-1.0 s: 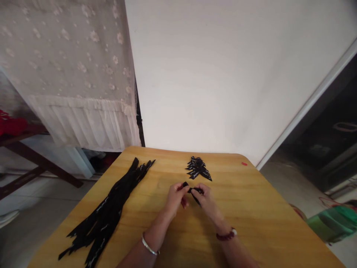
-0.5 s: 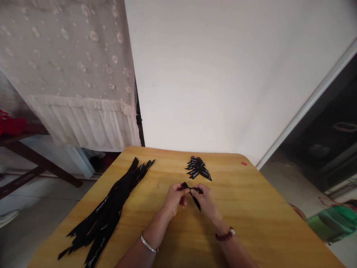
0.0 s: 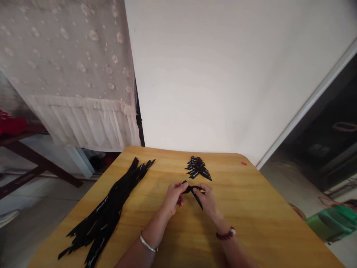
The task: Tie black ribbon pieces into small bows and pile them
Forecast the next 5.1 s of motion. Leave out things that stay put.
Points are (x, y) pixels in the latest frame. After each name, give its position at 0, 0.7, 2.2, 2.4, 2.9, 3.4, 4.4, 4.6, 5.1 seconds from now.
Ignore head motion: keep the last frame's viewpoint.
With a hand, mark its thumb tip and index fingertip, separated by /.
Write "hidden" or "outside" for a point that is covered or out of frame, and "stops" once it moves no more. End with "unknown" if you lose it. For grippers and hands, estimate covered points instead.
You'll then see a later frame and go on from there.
left hand: (188, 183)/(187, 188) (191, 190)/(189, 191) (187, 187)/(184, 188) (187, 187)/(185, 187) (187, 182)/(189, 187) (192, 191)/(190, 190) stops

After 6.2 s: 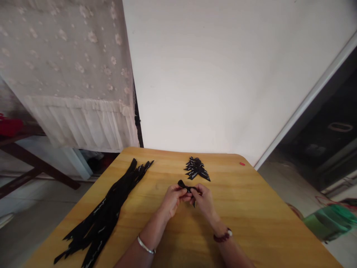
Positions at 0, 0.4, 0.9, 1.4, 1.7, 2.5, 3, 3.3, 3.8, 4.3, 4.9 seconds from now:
left hand: (189, 189)/(188, 189) (188, 187)/(185, 190) (188, 188)/(186, 189) (186, 184)/(188, 191) (183, 182)/(184, 189) (183, 183)/(185, 182) (190, 190)/(191, 186) (186, 190)/(185, 187) (187, 196)/(187, 193) (175, 183)/(174, 185) (173, 181)/(170, 189)
right hand: (190, 187)/(194, 194) (190, 188)/(193, 194) (190, 189)/(193, 195) (189, 190)/(192, 198) (189, 191)/(192, 199) (194, 185)/(196, 193) (196, 187)/(190, 192) (198, 184)/(198, 185) (194, 189)/(195, 191) (195, 187)/(197, 187) (194, 186)/(197, 187)

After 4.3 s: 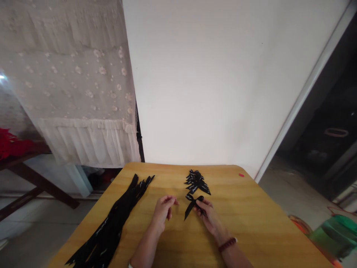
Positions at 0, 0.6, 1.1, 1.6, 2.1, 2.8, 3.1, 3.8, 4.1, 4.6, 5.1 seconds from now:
black ribbon bow: (194, 202) (193, 201) (191, 203) (189, 203) (189, 204) (190, 204) (188, 205) stops
left hand: (176, 198)/(175, 200) (174, 196)/(172, 204) (182, 198)/(179, 206) (189, 206)/(188, 204) (190, 204)/(187, 207) (191, 205)/(189, 206) (189, 203)/(187, 206) stops
right hand: (196, 201)/(197, 201) (195, 201)/(198, 202) (193, 202)/(195, 205) (191, 202)/(192, 204) (192, 202)/(193, 206) (193, 201)/(195, 207) (195, 199)/(194, 206) (190, 205)/(190, 213) (188, 207)/(189, 213) stops

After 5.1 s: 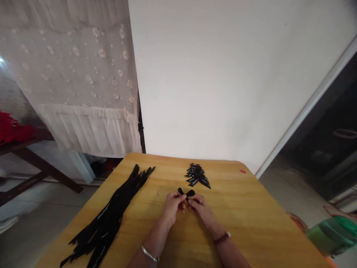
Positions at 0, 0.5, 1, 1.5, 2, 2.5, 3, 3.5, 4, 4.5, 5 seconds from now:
left hand: (187, 195)/(185, 200) (188, 196)/(185, 201) (190, 198)/(187, 201) (186, 198)/(186, 195) (179, 187)/(182, 196) (182, 191)/(180, 193) (192, 200)/(189, 199) (190, 197)/(188, 199) (191, 201)/(189, 204) (190, 199)/(187, 198) (187, 196)/(186, 194)
right hand: (187, 200)/(188, 204) (193, 198)/(192, 192) (191, 199)/(191, 199) (191, 199)/(193, 202) (190, 197)/(193, 198) (190, 197)/(191, 199) (189, 198)/(191, 198) (189, 200)/(190, 195) (193, 194)/(194, 200) (190, 200)/(191, 198) (200, 191)/(197, 194)

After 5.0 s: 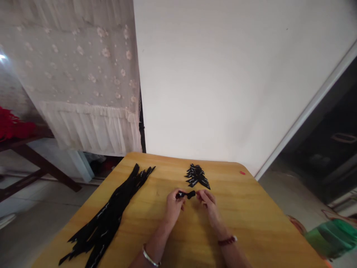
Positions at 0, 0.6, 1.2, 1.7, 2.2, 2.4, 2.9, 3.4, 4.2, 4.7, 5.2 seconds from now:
left hand: (187, 196)/(186, 194) (189, 199)/(189, 198) (191, 198)/(188, 195) (187, 192)/(187, 196) (188, 194)/(187, 198) (184, 191)/(184, 193) (193, 202)/(190, 201) (191, 199)/(188, 199) (189, 193)/(187, 196) (192, 198)/(191, 202) (194, 201)/(191, 201)
right hand: (200, 191)/(197, 194) (194, 197)/(196, 204) (196, 194)/(194, 202) (192, 198)/(194, 200) (192, 199)/(193, 202) (194, 197)/(195, 201) (190, 199)/(192, 202) (201, 190)/(197, 196) (194, 195)/(195, 200) (192, 196)/(194, 201) (194, 195)/(197, 202)

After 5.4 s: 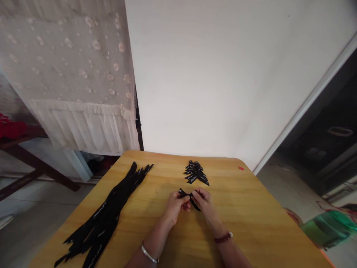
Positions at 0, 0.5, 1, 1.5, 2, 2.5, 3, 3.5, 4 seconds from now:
left hand: (191, 197)/(190, 196) (187, 190)/(190, 196) (187, 190)/(188, 196) (185, 189)/(186, 195) (191, 195)/(189, 194) (189, 193)/(188, 193) stops
right hand: (193, 192)/(194, 198) (191, 194)/(191, 197) (192, 193)/(194, 199) (193, 193)/(194, 199) (193, 192)/(195, 198) (193, 191)/(191, 199) (189, 196)/(190, 203) stops

